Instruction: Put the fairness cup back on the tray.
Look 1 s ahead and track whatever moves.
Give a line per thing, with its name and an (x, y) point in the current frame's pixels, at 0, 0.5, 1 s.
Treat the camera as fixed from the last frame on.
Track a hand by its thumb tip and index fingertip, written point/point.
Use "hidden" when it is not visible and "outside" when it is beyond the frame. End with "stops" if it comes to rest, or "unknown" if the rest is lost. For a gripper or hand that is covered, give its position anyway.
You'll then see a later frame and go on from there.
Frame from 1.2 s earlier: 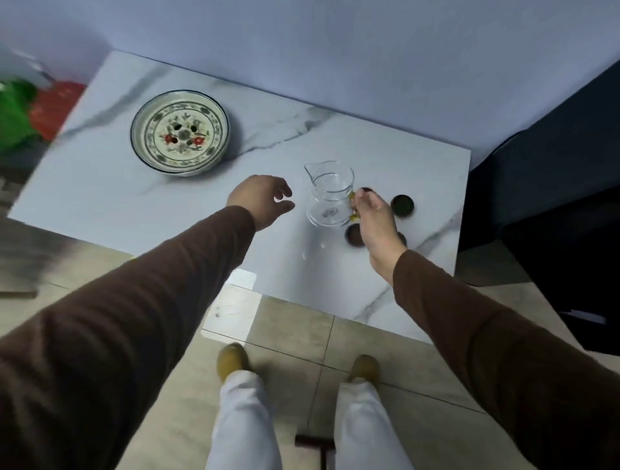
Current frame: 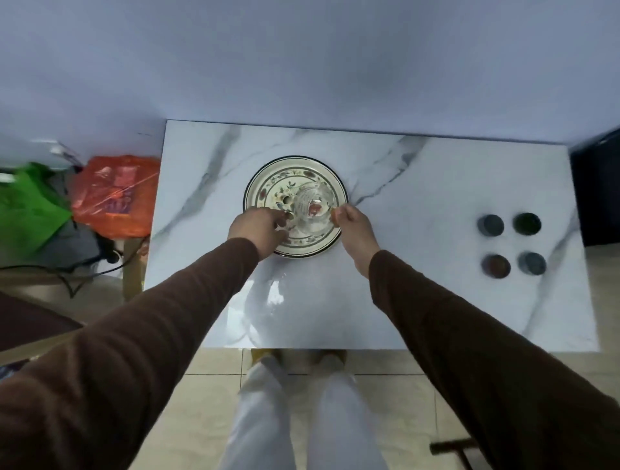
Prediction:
clear glass fairness cup with amber handle: (314, 208) (297, 197) (297, 201)
left hand: (286, 232)/(284, 224) (274, 222)/(273, 218) (279, 226)/(277, 219)
right hand: (338, 211)/(332, 221) (320, 200)/(314, 211) (316, 214)/(325, 206)

